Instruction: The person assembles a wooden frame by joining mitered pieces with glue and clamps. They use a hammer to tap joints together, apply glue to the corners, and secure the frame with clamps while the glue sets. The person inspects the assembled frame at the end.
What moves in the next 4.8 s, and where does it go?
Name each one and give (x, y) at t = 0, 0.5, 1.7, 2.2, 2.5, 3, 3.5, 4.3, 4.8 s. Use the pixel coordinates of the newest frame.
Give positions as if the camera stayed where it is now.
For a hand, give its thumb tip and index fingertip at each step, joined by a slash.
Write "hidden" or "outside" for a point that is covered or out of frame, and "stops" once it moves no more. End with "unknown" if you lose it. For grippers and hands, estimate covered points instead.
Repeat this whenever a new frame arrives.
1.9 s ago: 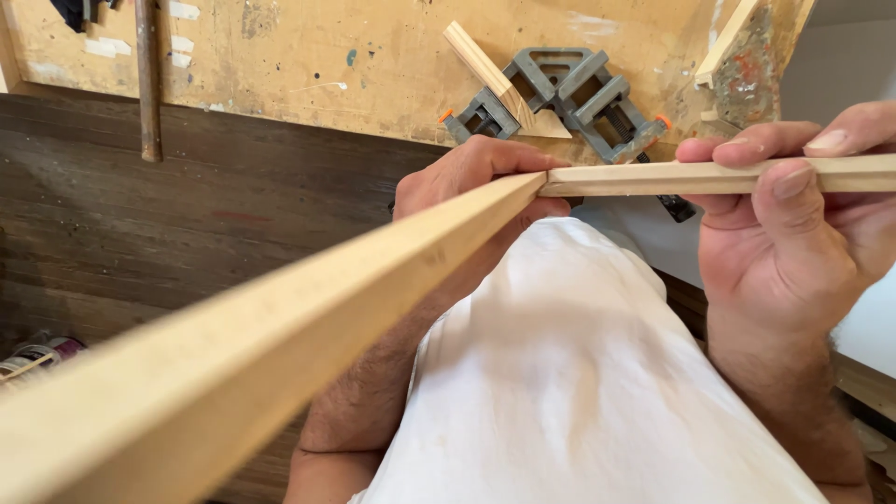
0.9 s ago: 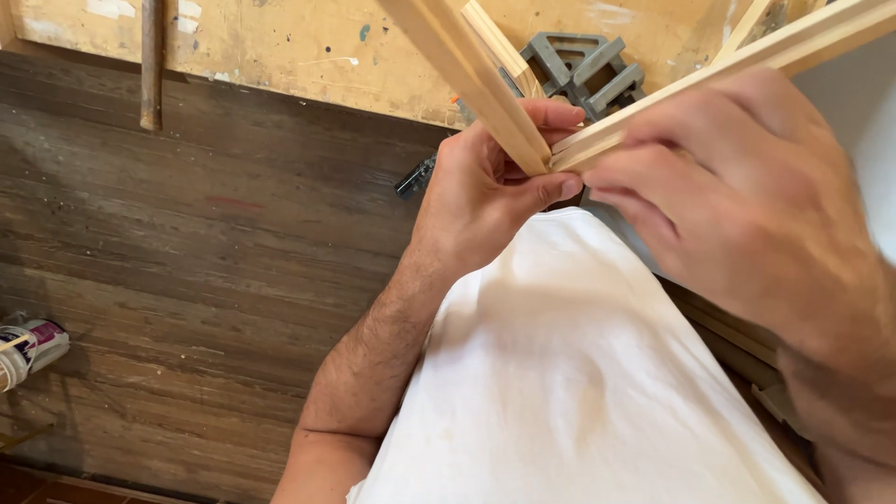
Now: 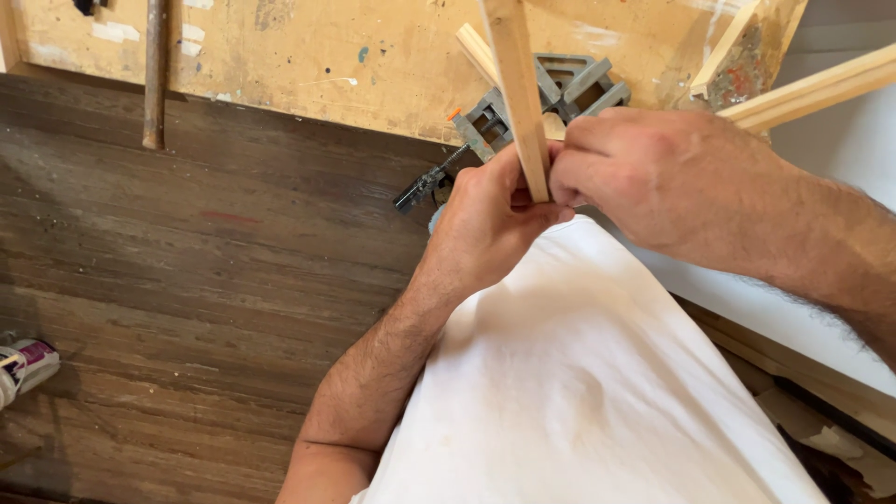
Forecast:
rectangular wooden frame: (532, 140) (537, 139) (537, 143) (532, 148) (533, 152) (531, 155) (535, 157) (532, 119) outside
left hand: (567, 213)/(574, 164) (576, 209)/(583, 158) (585, 215)/(584, 159) (572, 223)/(570, 168) (573, 223)/(572, 174) (573, 226)/(572, 158) (576, 224)/(573, 147) (555, 211)/(548, 159) (600, 204)/(554, 234)
right hand: (581, 179)/(576, 190) (586, 173)/(594, 185) (581, 184)/(603, 186) (581, 185)/(586, 192) (584, 187)/(578, 194) (599, 176)/(588, 170) (577, 171)/(578, 164) (671, 157)/(685, 92) (671, 89)/(668, 76)

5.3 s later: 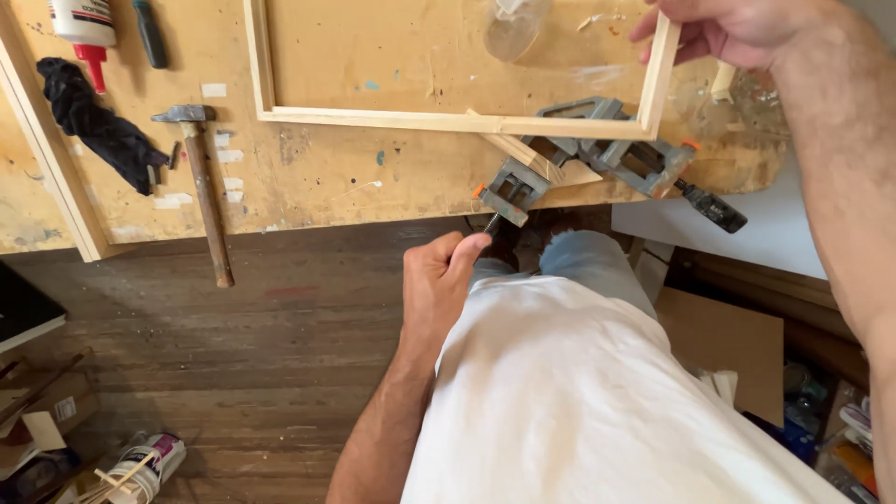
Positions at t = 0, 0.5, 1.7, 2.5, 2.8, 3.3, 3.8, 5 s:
rectangular wooden frame: (459, 49) (421, 36) outside stops
left hand: (480, 231)/(448, 274) (502, 234)/(470, 188) (512, 187)/(476, 135) (498, 155)/(507, 135) (522, 192)/(539, 143) (519, 184)/(538, 148) (530, 183)/(534, 149) (531, 199)/(540, 170)
right hand: (657, 7)/(644, 12) outside (629, 203)/(647, 124) (606, 174)/(621, 148) (587, 195)/(584, 166) (564, 221)/(582, 174) (533, 255)/(542, 250) (516, 321)/(521, 321)

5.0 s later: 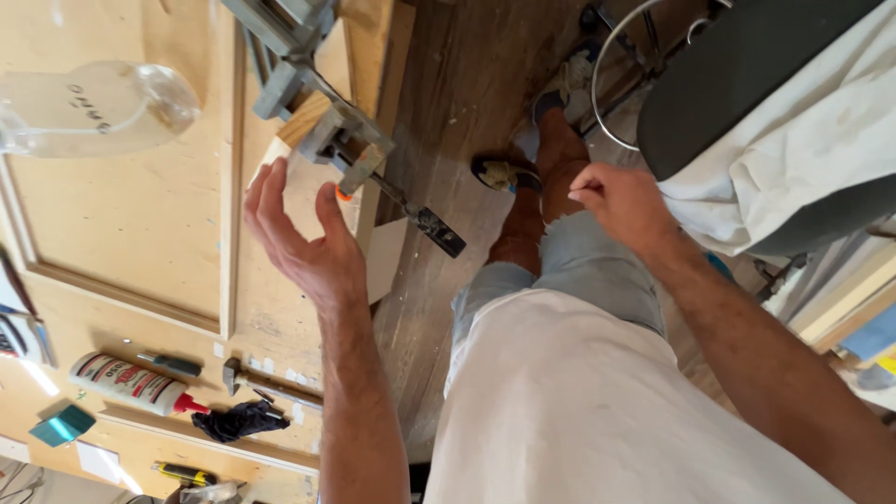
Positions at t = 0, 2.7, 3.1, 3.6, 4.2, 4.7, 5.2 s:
small gray metal blade: hidden hidden hidden (530, 116) (352, 56) (343, 33) hidden
left hand: (326, 180)/(279, 166) outside outside (342, 186)/(343, 177) (352, 154)/(312, 122) (348, 157)/(302, 125) (350, 160)/(305, 125)
right hand: (570, 192)/(576, 185) (517, 54)/(519, 67) (588, 48)/(588, 60) (531, 118)/(525, 98) (368, 69)/(345, 52) (361, 34)/(344, 25) (370, 66)/(357, 66)

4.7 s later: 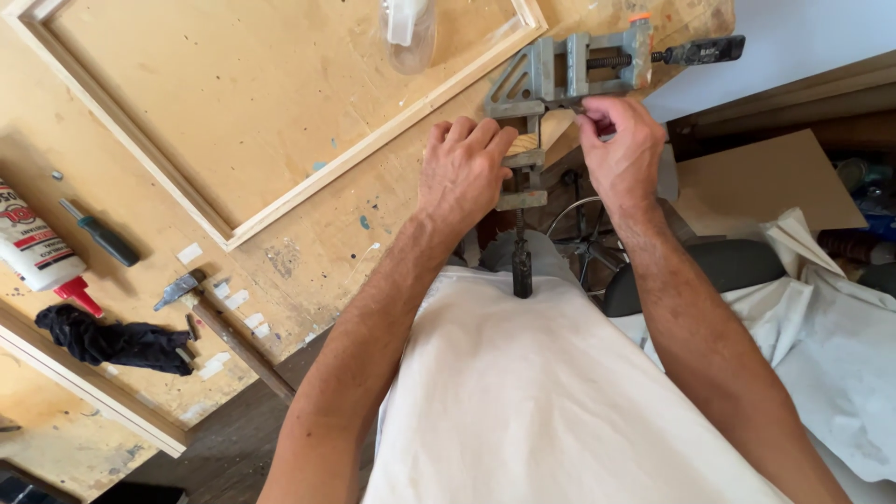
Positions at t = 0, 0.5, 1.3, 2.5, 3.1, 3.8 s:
small gray metal blade: (574, 109) hidden hidden hidden hidden (583, 168)
left hand: (506, 179)/(509, 139) (505, 182)/(510, 140) (506, 181)/(509, 141) (508, 180)/(510, 141) (505, 181)/(507, 142) (545, 200)/(529, 155)
right hand: (581, 118)/(585, 108) (566, 138)/(565, 133) (566, 136)/(566, 130) (553, 133)/(552, 127) (560, 139)/(555, 133) (587, 177)/(589, 153)

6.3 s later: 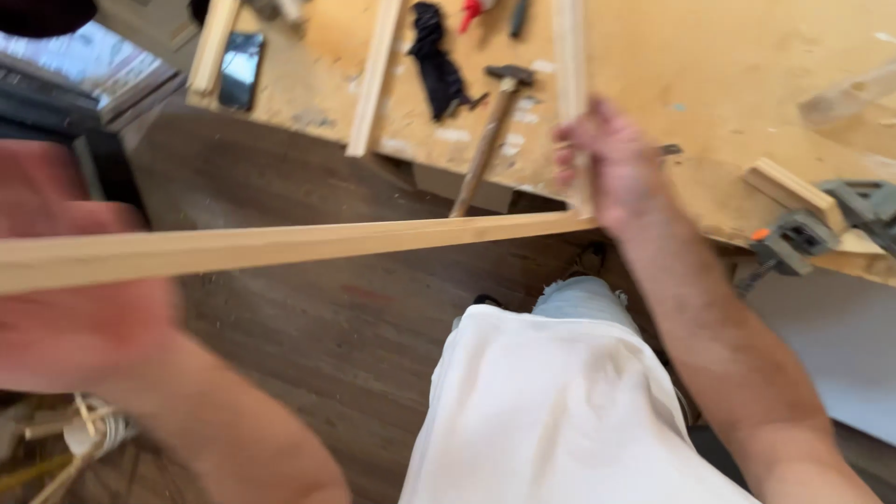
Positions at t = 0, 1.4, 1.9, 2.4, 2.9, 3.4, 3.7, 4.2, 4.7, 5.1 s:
rectangular wooden frame: (392, 231) (315, 338) (295, 335) (282, 305) (373, 279) (441, 280) (452, 285) (462, 284) (471, 288) (475, 283)
white glue bottle with red nozzle: (476, 7) hidden hidden (496, 1) outside outside outside outside outside outside
left hand: outside (326, 332)/(322, 330) (344, 312)/(338, 311) (352, 290)/(342, 286) (382, 268)/(381, 266) (462, 269)/(462, 267) (506, 274)/(503, 275) (530, 281)/(527, 280) (536, 292)/(534, 290) (541, 300)/(539, 291)
right hand: (570, 129)/(579, 103) (416, 300)/(411, 270) (495, 10)/(500, 27) outside (835, 253)/(894, 238) outside outside outside outside outside

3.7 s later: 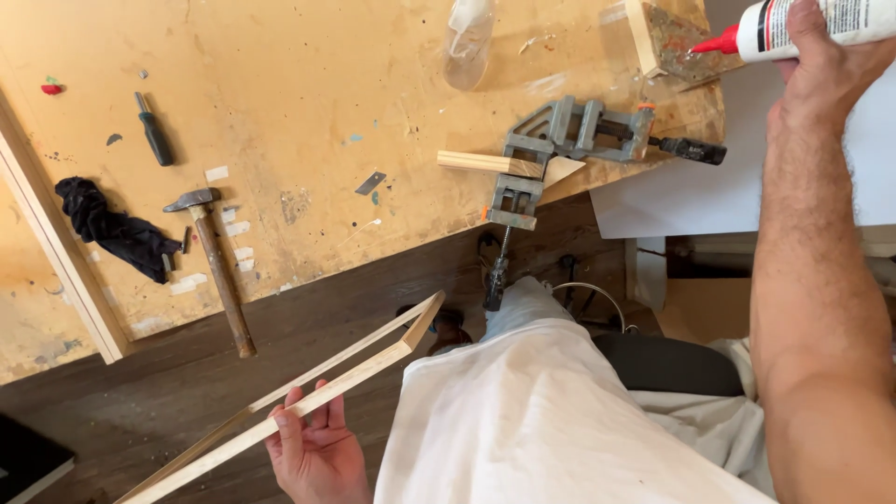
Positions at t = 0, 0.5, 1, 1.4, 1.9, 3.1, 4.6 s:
rectangular wooden frame: (287, 406) (293, 408) (300, 410) (297, 406) (293, 414) (201, 462) (206, 495)
white glue bottle with red nozzle: (812, 24) (803, 21) (801, 8) (669, 6) (543, 3) (543, 3) hidden
left hand: (280, 413)/(282, 413) (294, 417)/(296, 412) (301, 427)/(302, 423) (301, 439)/(299, 428) (292, 448)/(289, 436) (247, 455)/(233, 446) (235, 483)/(226, 477)
right hand: (798, 7)/outside (789, 8)/outside outside outside (609, 38)/(614, 25) (466, 393)/(395, 314) (366, 464)/(338, 374)

